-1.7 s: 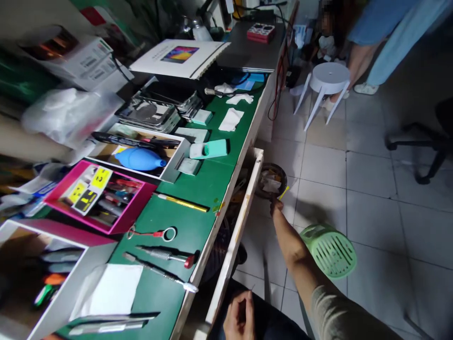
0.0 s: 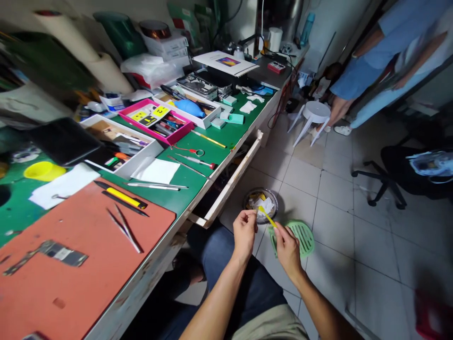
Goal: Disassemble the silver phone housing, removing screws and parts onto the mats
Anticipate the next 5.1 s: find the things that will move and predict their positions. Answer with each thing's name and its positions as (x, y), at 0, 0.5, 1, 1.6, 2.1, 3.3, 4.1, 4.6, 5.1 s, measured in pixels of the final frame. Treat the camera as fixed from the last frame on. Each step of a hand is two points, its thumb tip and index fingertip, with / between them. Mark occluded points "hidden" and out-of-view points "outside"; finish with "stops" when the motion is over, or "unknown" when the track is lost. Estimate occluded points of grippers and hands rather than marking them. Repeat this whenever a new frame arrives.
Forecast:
yellow toothbrush: (269, 218) (277, 211) (287, 205) (279, 207) (285, 207) hidden (285, 205) (281, 216) (286, 215)
tiny thin phone part: (256, 212) (259, 208) (266, 205) (269, 203) (269, 203) (277, 210) (276, 216) (268, 215) (269, 216)
left hand: (257, 211)/(256, 214) (262, 206)/(260, 209) (268, 204)/(266, 208) (271, 201)/(268, 207) (271, 203)/(269, 207) (278, 210)/(278, 210) (274, 221)/(276, 221) (269, 216)/(271, 220) (270, 214)/(270, 219)
right hand: (278, 231)/(274, 223) (282, 224)/(278, 217) (290, 222)/(286, 214) stops

